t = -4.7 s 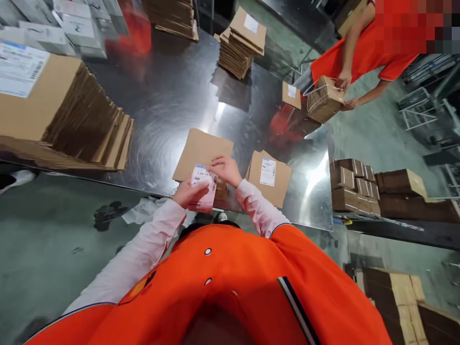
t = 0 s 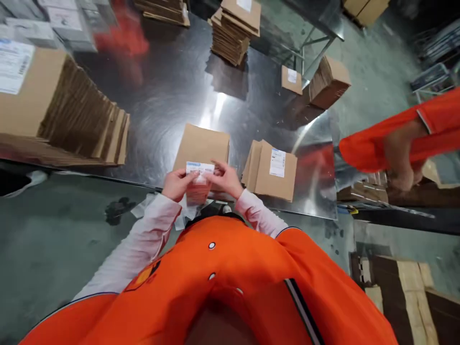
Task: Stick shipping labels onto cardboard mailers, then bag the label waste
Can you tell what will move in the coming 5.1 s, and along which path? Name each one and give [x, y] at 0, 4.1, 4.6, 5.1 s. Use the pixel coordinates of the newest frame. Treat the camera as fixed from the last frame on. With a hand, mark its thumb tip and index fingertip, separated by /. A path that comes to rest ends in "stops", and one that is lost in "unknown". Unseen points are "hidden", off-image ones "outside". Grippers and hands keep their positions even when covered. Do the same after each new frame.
strip of white shipping labels: [199, 180] hidden [212, 184] [197, 176]

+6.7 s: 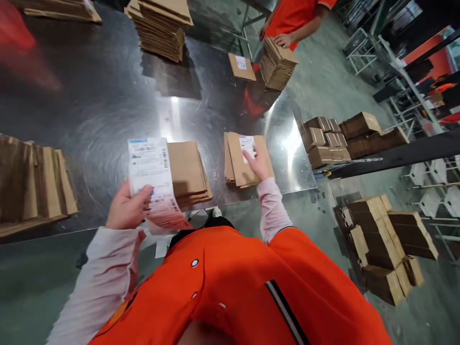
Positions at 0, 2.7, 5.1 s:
strip of white shipping labels: [155, 184] [145, 204] [152, 194]
brown cardboard mailer: [183, 169] [183, 169] [159, 169]
left hand: [160, 187]/[151, 180] [143, 201]/[142, 199] [139, 185]/[134, 188]
right hand: [241, 158]/[247, 150] [149, 213]/[150, 202] [186, 174]/[188, 169]

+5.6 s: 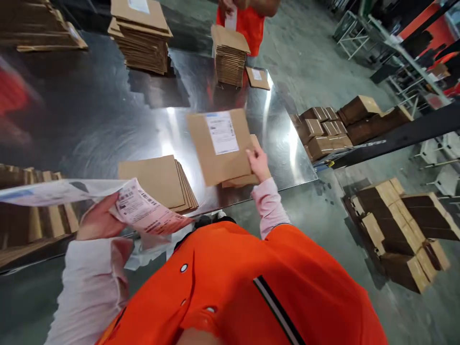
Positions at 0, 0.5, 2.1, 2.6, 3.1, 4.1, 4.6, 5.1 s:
strip of white shipping labels: [119, 201] [157, 207] [128, 199] [126, 177] [162, 211] [144, 217] [112, 204] [84, 197]
brown cardboard mailer: [222, 146] [244, 157] [244, 157] [244, 157] hidden hidden hidden hidden
brown cardboard mailer: [152, 181] [152, 181] [168, 187] [211, 171] [255, 153] stops
brown cardboard mailer: hidden hidden hidden hidden [138, 197] [138, 197] [146, 197] [217, 148]
left hand: [121, 190]/[139, 191] [156, 206]/[153, 203] [123, 206]/[129, 209] [126, 194]/[136, 197] [149, 221]/[152, 224] [142, 240]/[148, 237] [110, 210]/[117, 208] [94, 210]/[104, 204]
right hand: [235, 154]/[236, 145] [155, 209]/[156, 205] [169, 199]/[168, 187] unknown

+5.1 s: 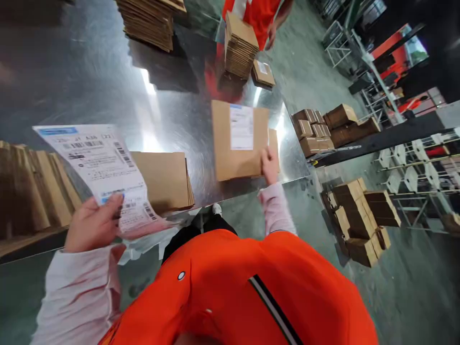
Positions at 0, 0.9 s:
strip of white shipping labels: [111, 180] [158, 207]
brown cardboard mailer: [241, 140] [259, 148]
left hand: [127, 194]/[127, 189] [152, 199]/[148, 210]
right hand: [260, 152]/[258, 148] [154, 194]/[156, 193]

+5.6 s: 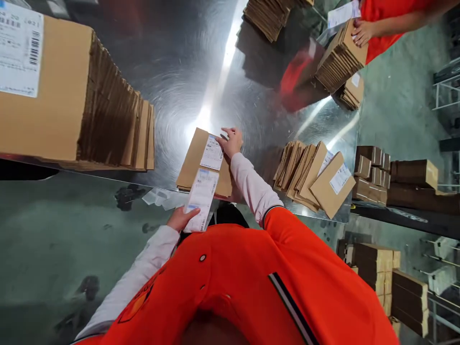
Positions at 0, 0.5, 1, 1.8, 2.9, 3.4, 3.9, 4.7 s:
strip of white shipping labels: [202, 195] [187, 167] [189, 155] [206, 187] [175, 181] [189, 172] [221, 168] [210, 195]
brown cardboard mailer: [206, 163] [212, 164] [294, 156] [332, 183] [332, 183] [332, 183] hidden hidden
brown cardboard mailer: hidden hidden [213, 165] [213, 165] [213, 165] [233, 158] [338, 192] [338, 192]
left hand: [205, 205]/[200, 208] [181, 167]/[183, 167] [188, 165]/[192, 163] [205, 185]/[202, 185] [176, 187]/[176, 189] [188, 165]/[184, 166] [219, 197]/[216, 179] [214, 187]/[210, 186]
right hand: [217, 136]/[222, 130] [218, 183]/[217, 175] [318, 182]/[320, 175] [210, 179]/[210, 175] [204, 197]/[198, 187] [260, 173]/[260, 168] [275, 186]/[279, 176] [210, 169]/[211, 170]

